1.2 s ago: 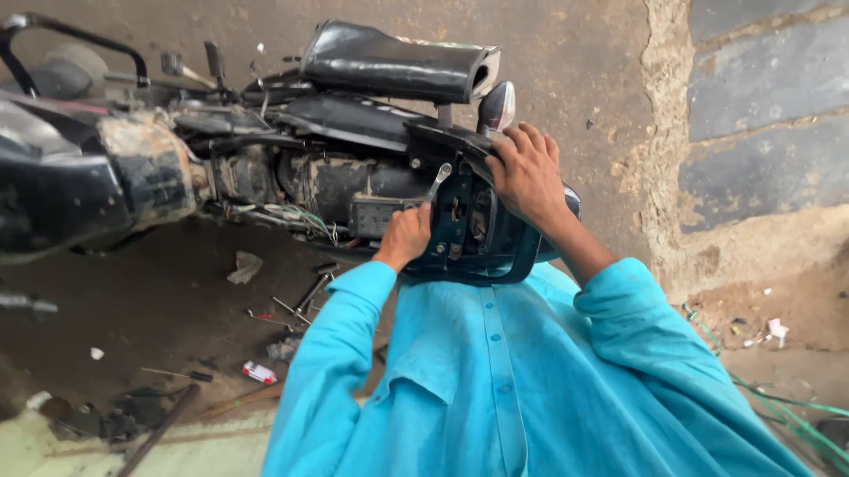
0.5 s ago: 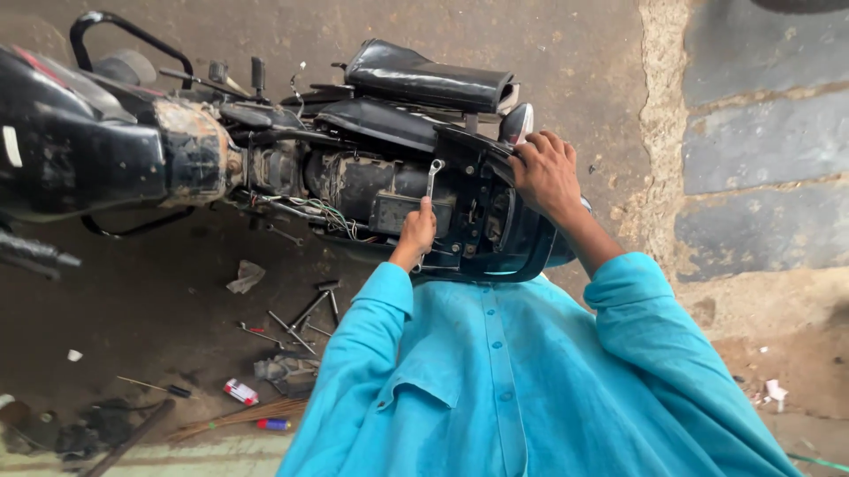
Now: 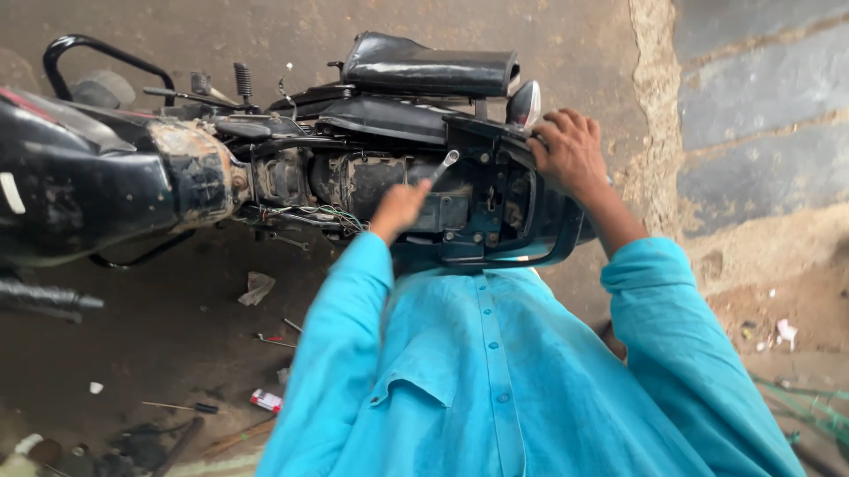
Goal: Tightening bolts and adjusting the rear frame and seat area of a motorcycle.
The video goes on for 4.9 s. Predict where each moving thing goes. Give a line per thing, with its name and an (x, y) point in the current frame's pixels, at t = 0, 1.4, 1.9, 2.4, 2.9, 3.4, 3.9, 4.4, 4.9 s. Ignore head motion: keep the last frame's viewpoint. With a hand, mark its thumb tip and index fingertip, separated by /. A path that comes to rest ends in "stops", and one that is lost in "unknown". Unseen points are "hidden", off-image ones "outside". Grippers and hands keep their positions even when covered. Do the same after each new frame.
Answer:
silver double-ended ring spanner: (417, 197) (450, 208) (402, 130) (442, 210) (458, 207) (404, 127) (415, 190) (448, 207) (413, 178)
left hand: (427, 175)/(417, 205) (448, 194)/(455, 209) (423, 138)/(402, 136) (444, 200)/(449, 206) (459, 196)/(466, 205) (425, 141)/(419, 137) (441, 156)/(440, 168) (447, 156)/(455, 171) (453, 149)/(445, 159)

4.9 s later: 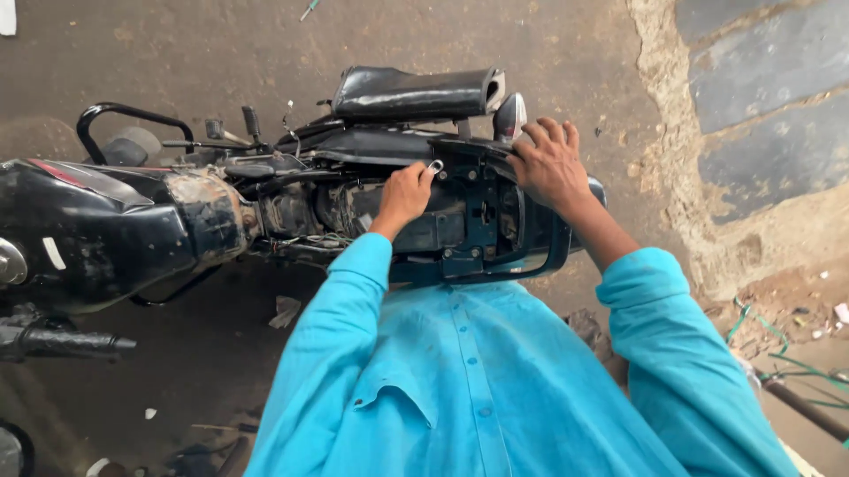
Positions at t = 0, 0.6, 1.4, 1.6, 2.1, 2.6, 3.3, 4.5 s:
silver double-ended ring spanner: (401, 200) (428, 221) (468, 218) (474, 213) (390, 174) (476, 213) (469, 220) (462, 226)
left hand: (436, 170)/(430, 179) (440, 173)/(441, 185) (452, 176)/(458, 186) (448, 173)/(456, 183) (435, 177)/(428, 178) (455, 169)/(463, 180) (444, 173)/(458, 185) (452, 173)/(454, 186)

